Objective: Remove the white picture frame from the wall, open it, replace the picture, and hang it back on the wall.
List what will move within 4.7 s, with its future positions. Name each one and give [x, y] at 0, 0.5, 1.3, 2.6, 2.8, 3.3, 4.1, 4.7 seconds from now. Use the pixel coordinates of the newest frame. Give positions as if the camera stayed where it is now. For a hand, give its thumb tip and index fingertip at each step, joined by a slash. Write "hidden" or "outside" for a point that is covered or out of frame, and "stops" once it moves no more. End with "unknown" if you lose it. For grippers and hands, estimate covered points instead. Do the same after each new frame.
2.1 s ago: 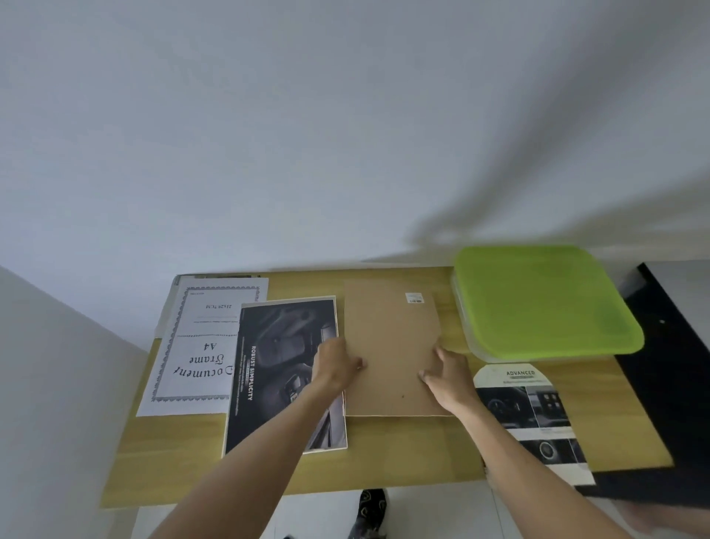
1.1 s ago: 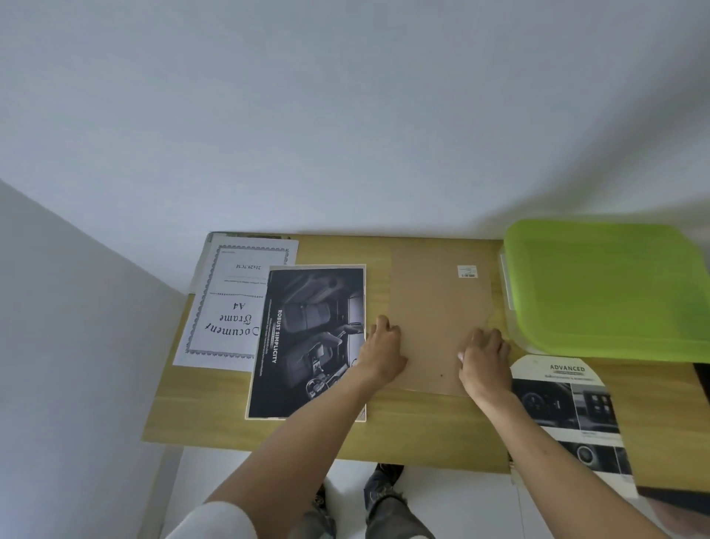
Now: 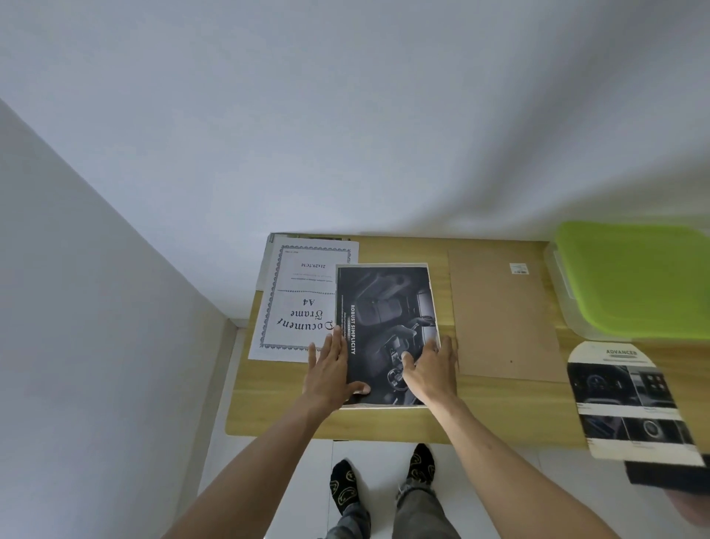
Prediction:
dark car interior picture: [386, 333] [388, 333] [399, 327] [518, 399] [575, 415] [624, 404] [619, 395] [608, 373]
left hand: [370, 383]/[340, 330] [369, 384]/[339, 332] [355, 337]/[341, 348] [472, 373]/[461, 361] [526, 385]/[519, 377] [584, 373]/[577, 362] [647, 431]/[622, 387] [614, 405]/[586, 373]
right hand: [406, 351]/[431, 341] [428, 339]/[437, 329] [442, 342]/[441, 323] [614, 396]/[605, 379] [676, 415]/[671, 400] outside [695, 402]/[693, 376] [670, 398]/[675, 375]

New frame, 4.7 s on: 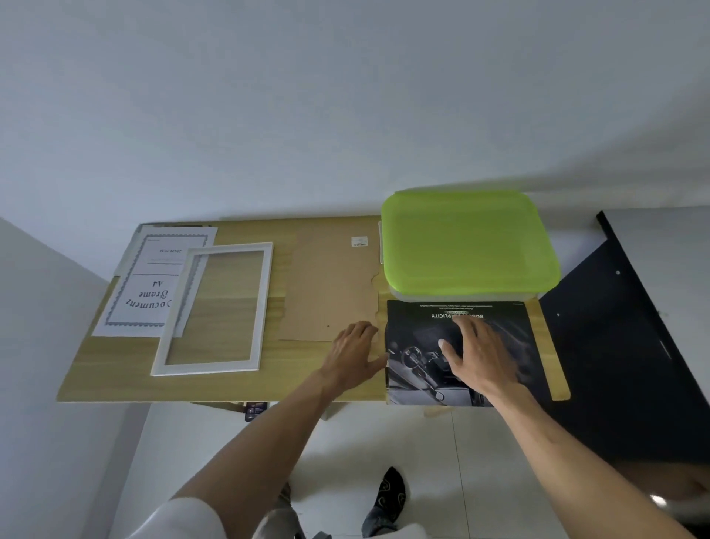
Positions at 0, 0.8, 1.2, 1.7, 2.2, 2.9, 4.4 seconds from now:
"Document Frame A4" sheet: [155, 280] [155, 280] [155, 280] [151, 287] [129, 276] [90, 199] [223, 308]
left hand: [388, 353]/[377, 327] [182, 296]/[176, 285] [123, 305]/[104, 296] [101, 316]/[85, 307] [65, 298]/[72, 301] [1, 198]/[5, 186] [171, 310]/[172, 295]
right hand: [444, 345]/[458, 325] [213, 303]/[228, 287] [133, 314]/[145, 289] [140, 330]/[142, 294] [159, 325]/[137, 294] [102, 171]/[112, 174] [247, 303]/[262, 291]

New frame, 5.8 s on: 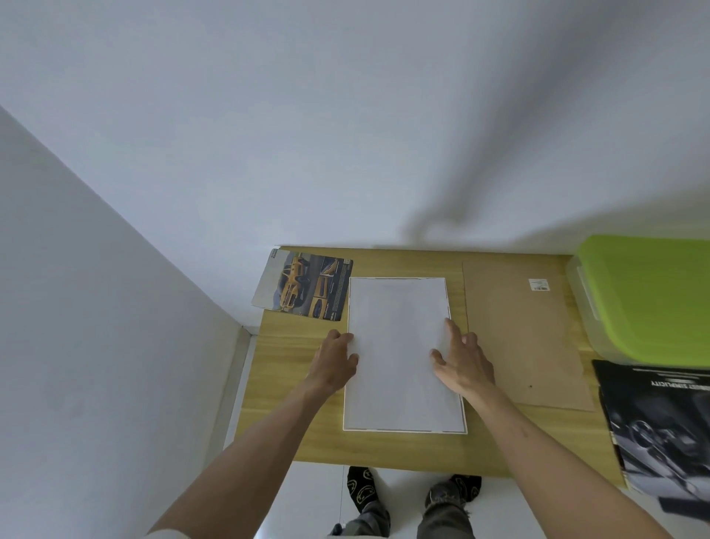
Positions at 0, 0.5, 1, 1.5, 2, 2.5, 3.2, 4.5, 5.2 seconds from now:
large brown backing board: [524, 331] [524, 331] [524, 331] [524, 331] [528, 331] [488, 321] [408, 342] [404, 353] [403, 352]
left hand: [355, 353]/[349, 334] [356, 352]/[351, 333] [359, 349]/[352, 332] [480, 345]/[465, 323] [503, 353]/[475, 331] [444, 361]/[438, 325] [340, 386]/[352, 344] [348, 387]/[369, 321] [352, 394]/[373, 316]
right hand: [436, 348]/[449, 321] [431, 310]/[448, 287] [437, 335]/[446, 311] [553, 351]/[570, 331] [572, 363]/[580, 345] [527, 352]/[539, 327] [448, 400]/[456, 353] [447, 402]/[436, 320] [448, 400]/[426, 315]

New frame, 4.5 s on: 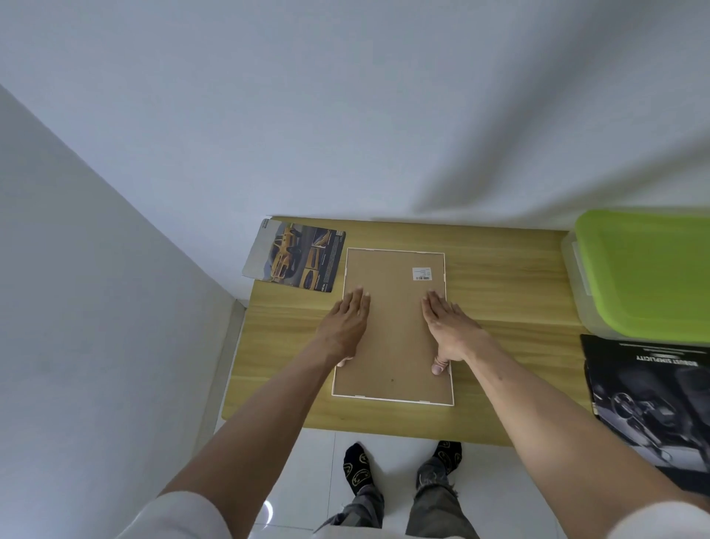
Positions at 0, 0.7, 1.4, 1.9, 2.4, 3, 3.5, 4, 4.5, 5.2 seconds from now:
large brown backing board: [394, 325] [394, 324] [401, 327] [454, 303] hidden hidden hidden hidden hidden hidden
large white picture frame: [394, 325] [394, 325] [401, 327] [450, 303] [597, 271] [691, 122] outside outside outside outside
"Document Frame A4" sheet: hidden hidden hidden hidden hidden [678, 122] outside outside outside outside
left hand: [337, 357]/[360, 292] [341, 364]/[364, 287] [355, 336]/[348, 295] [415, 322]/[418, 294] [609, 332]/[626, 316] [645, 36]/outside outside outside outside outside
right hand: [435, 373]/[428, 293] [436, 371]/[418, 287] [448, 341]/[451, 326] [511, 303]/[514, 268] [626, 251]/[645, 214] outside outside outside outside outside

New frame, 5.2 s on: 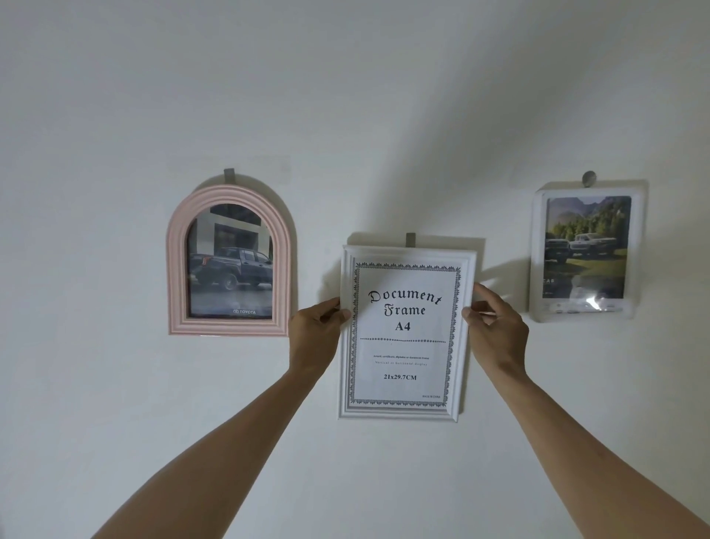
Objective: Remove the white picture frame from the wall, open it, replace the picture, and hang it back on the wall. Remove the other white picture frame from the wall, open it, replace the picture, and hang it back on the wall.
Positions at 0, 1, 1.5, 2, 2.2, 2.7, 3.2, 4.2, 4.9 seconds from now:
small white rounded picture frame: [586, 252] [586, 252] [586, 252] [586, 252] [586, 252] [593, 256] [592, 271] outside outside
picture of trucks in a landscape: [586, 252] [586, 252] [586, 252] [586, 252] [586, 252] [593, 256] [592, 271] outside hidden
left hand: [347, 312]/[341, 299] [352, 313]/[351, 308] [358, 305]/[331, 284] [488, 252]/[459, 219] [555, 245]/[528, 218] [550, 263]/[540, 252] [544, 276]/[531, 263] outside outside
right hand: [469, 311]/[469, 287] [468, 313]/[466, 300] [476, 316]/[484, 294] [608, 248]/[632, 217] [645, 242]/[678, 218] [641, 257]/[643, 238] [649, 271]/[651, 248] outside outside

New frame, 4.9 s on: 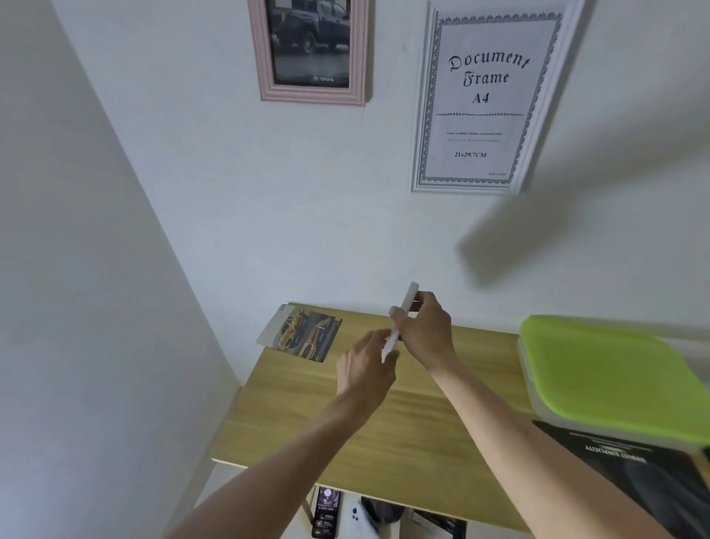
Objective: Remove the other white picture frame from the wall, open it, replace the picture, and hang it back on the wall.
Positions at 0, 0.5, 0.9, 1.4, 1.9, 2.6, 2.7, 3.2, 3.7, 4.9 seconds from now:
small white rounded picture frame: [399, 322] [397, 348] [401, 347] [401, 370] [388, 379] [393, 393] stops
small brown backing board with stand: hidden [397, 346] [403, 345] [402, 366] [387, 372] [393, 383] [393, 382] [420, 364] [477, 378] [477, 382]
left hand: [394, 347]/[390, 329] [381, 329]/[365, 299] [375, 324]/[367, 292] [378, 346]/[374, 319] [364, 360]/[358, 346] [368, 367]/[364, 361] [367, 364]/[363, 360] [397, 367]/[393, 338] [460, 402]/[451, 376] [368, 395]/[358, 394]
right hand: [395, 307]/[405, 300] [430, 325]/[424, 308] [435, 322]/[439, 299] [435, 346]/[431, 326] [417, 353]/[420, 354] [420, 375]/[425, 368] [420, 373]/[425, 365] [445, 370]/[454, 356] [496, 396]/[504, 385] [420, 399]/[424, 401]

